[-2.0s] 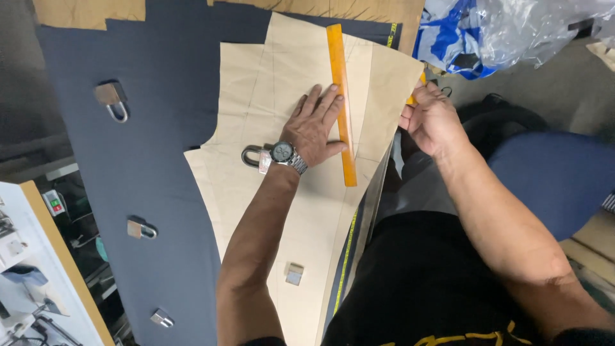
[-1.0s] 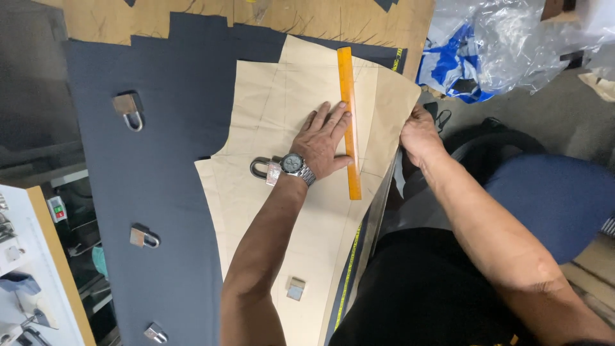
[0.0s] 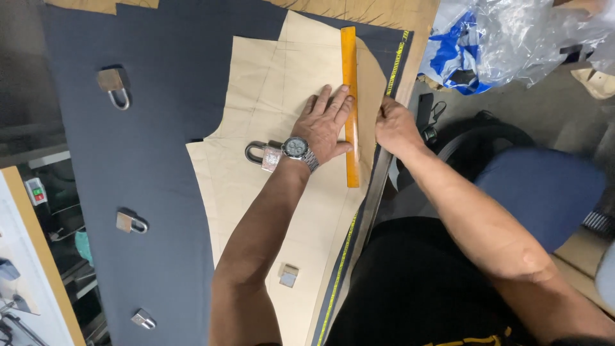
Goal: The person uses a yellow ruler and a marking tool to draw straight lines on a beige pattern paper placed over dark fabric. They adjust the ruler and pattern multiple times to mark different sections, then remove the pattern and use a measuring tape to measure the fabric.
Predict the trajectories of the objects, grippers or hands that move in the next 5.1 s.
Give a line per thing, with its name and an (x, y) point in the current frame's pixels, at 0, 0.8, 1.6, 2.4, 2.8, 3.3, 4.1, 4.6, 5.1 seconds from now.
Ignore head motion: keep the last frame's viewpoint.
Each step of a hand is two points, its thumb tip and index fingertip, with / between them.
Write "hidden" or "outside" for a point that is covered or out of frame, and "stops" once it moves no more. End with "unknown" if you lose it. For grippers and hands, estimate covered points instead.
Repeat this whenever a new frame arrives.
short yellow ruler: (351, 108) (349, 107) (349, 107) (342, 103) (344, 76) (345, 74) (348, 74) (335, 90) (335, 90)
yellow tailor's chalk: hidden (368, 44) (373, 141) (391, 14) (358, 8) (350, 38) (358, 22) (350, 66) (347, 65)
beige pattern paper: (288, 178) (284, 201) stops
large padlock: (264, 155) (264, 155) (264, 155) (264, 155) (264, 155) (264, 155) (264, 155) (261, 149) (264, 203)
left hand: (353, 148)/(351, 100) (351, 150)/(353, 101) (350, 149)/(350, 103) (372, 132)/(337, 96) (393, 74)/(339, 74) (396, 69)/(340, 70) (400, 66)/(344, 69) (285, 157)/(263, 142) (299, 178)/(284, 165)
right hand: (377, 107)/(367, 107) (366, 49)/(373, 62) (365, 151)/(369, 155) (386, 9)/(391, 9) (347, 6)/(355, 5) (364, 68)/(362, 52) (356, 33)/(370, 19) (350, 66)/(361, 62) (347, 62)/(353, 61)

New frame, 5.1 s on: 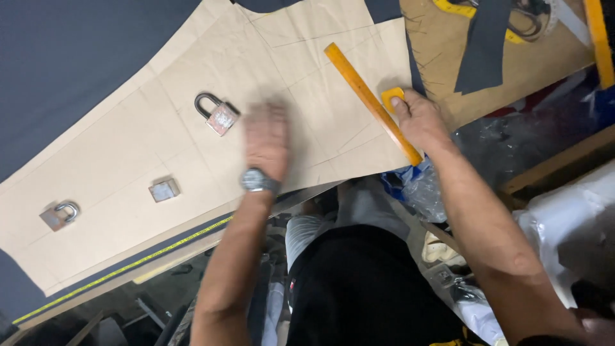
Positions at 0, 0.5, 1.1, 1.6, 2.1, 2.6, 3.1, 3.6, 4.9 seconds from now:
short yellow ruler: (373, 104) (339, 127) (311, 146) (315, 142) (318, 141) (318, 140) (338, 166) (358, 191) (360, 190)
yellow tailor's chalk: (392, 99) (394, 97) (414, 70) (407, 58) (400, 75) (382, 88) (280, 160) (353, 145) (332, 228)
beige pattern paper: (216, 144) (216, 144) (216, 142) (212, 148) (209, 152) (206, 155) (192, 160) (200, 158) (179, 163)
left hand: (279, 130)/(281, 108) (349, 158)/(342, 132) (333, 181)/(322, 148) (344, 177)/(319, 141) (348, 177)/(323, 141) (348, 175)/(322, 140) (334, 174)/(323, 146) (333, 177)/(327, 151) (311, 164)/(317, 140)
right hand: (397, 98)/(395, 102) (400, 95)/(396, 98) (414, 70)/(409, 71) (402, 56)/(400, 57) (395, 76)/(390, 79) (374, 90)/(368, 81) (274, 158)/(269, 158) (346, 146)/(353, 144) (328, 230)/(323, 225)

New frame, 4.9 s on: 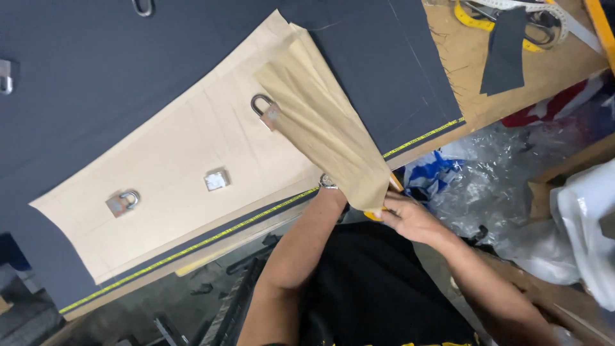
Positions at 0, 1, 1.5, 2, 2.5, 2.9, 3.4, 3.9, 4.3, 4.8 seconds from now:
short yellow ruler: (396, 183) (357, 147) (426, 54) (485, 47) stops
yellow tailor's chalk: (373, 214) (471, 69) stops
beige pattern paper: (235, 154) (279, 130) (279, 130) (279, 130) (279, 127) (274, 129) (231, 141) (214, 157) (217, 160) (224, 148)
large padlock: (266, 111) (266, 111) (266, 111) (269, 113) (270, 113) (271, 111) (260, 92) (342, 94) stops
left hand: (349, 160)/(355, 138) (353, 142)/(358, 137) (361, 117)/(355, 92) (283, 140)/(267, 114) (279, 131)/(269, 110) (280, 127)/(270, 108) (272, 107)/(251, 80) (337, 117)/(341, 93) (295, 111)/(290, 92) (225, 197)/(208, 173)
right hand: (372, 211)/(367, 208) (479, 71)/(488, 61) (457, 87)/(456, 84) (449, 95)/(458, 98) (433, 101)/(456, 99) (431, 105)/(449, 104) (344, 147)/(337, 143) (289, 205)/(296, 213) (285, 183)/(285, 189) (297, 153)/(297, 153)

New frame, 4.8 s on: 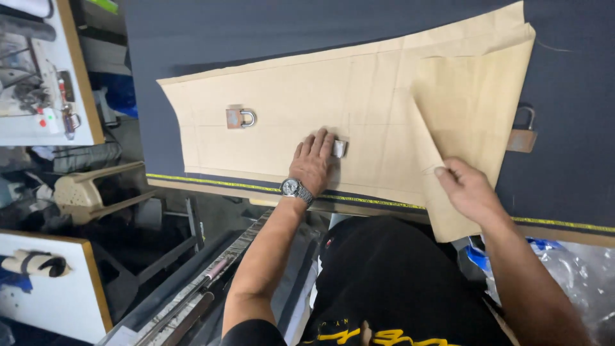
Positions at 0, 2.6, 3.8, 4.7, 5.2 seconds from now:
beige pattern paper: (360, 120) hidden outside outside outside
left hand: (333, 166)/(332, 136) (261, 114)/(234, 97) outside outside outside/(609, 56)

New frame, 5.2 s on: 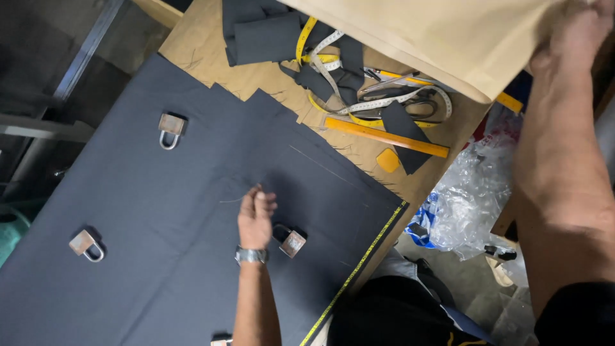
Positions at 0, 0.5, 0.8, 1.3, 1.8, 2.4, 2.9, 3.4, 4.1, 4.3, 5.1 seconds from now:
beige pattern paper: (442, 34) (468, 58) (461, 66) (461, 66) (461, 66) (461, 66) (461, 66) (461, 66) (461, 66) (461, 66) (444, 38)
tailor's scissors: (408, 101) (408, 101) (408, 101) (377, 98) (371, 110) (404, 94) (360, 181) (313, 325) (247, 311) (247, 309) (254, 315)
left hand: (261, 195)/(261, 188) (318, 245)/(316, 233) (338, 259)/(333, 248) (325, 287)/(318, 277) (322, 296)/(311, 284) (318, 295)/(310, 284) (325, 297)/(319, 285) outside/(340, 339) (271, 332)/(261, 337) (273, 334)/(263, 333) (324, 215)/(310, 206)
right hand: outside (564, 74)/(568, 73) (450, 83)/(445, 76) (381, 125)/(385, 108) (383, 125)/(391, 117) (422, 99)/(428, 101) (366, 184)/(360, 185) (294, 309)/(304, 305) (342, 250)/(343, 231) (385, 168)/(388, 169) (377, 62)/(382, 56)

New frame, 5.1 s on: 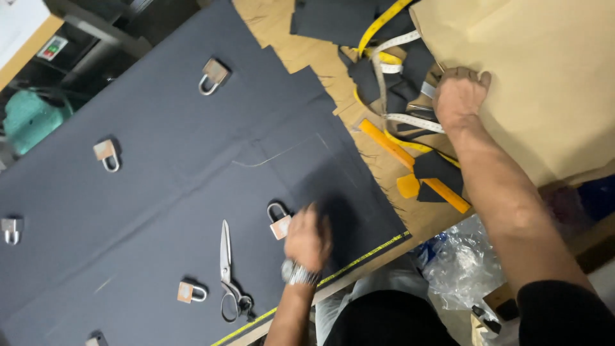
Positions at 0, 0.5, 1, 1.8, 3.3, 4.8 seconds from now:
beige pattern paper: (529, 82) (522, 80) (382, 103) (218, 168) (263, 158) (242, 159)
yellow and white measuring tape: (399, 120) (393, 114) (318, 185) (198, 228) (95, 264) (341, 114)
left hand: (326, 216)/(316, 202) (398, 127)/(379, 121) (293, 146)/(297, 138) (174, 206)/(181, 208) (127, 246)/(117, 239) (305, 135)/(302, 136)
right hand: (445, 82)/(452, 77) (454, 84)/(463, 88) (301, 153)/(304, 149) (158, 205)/(153, 199) (245, 237)/(248, 200) (320, 145)/(328, 118)

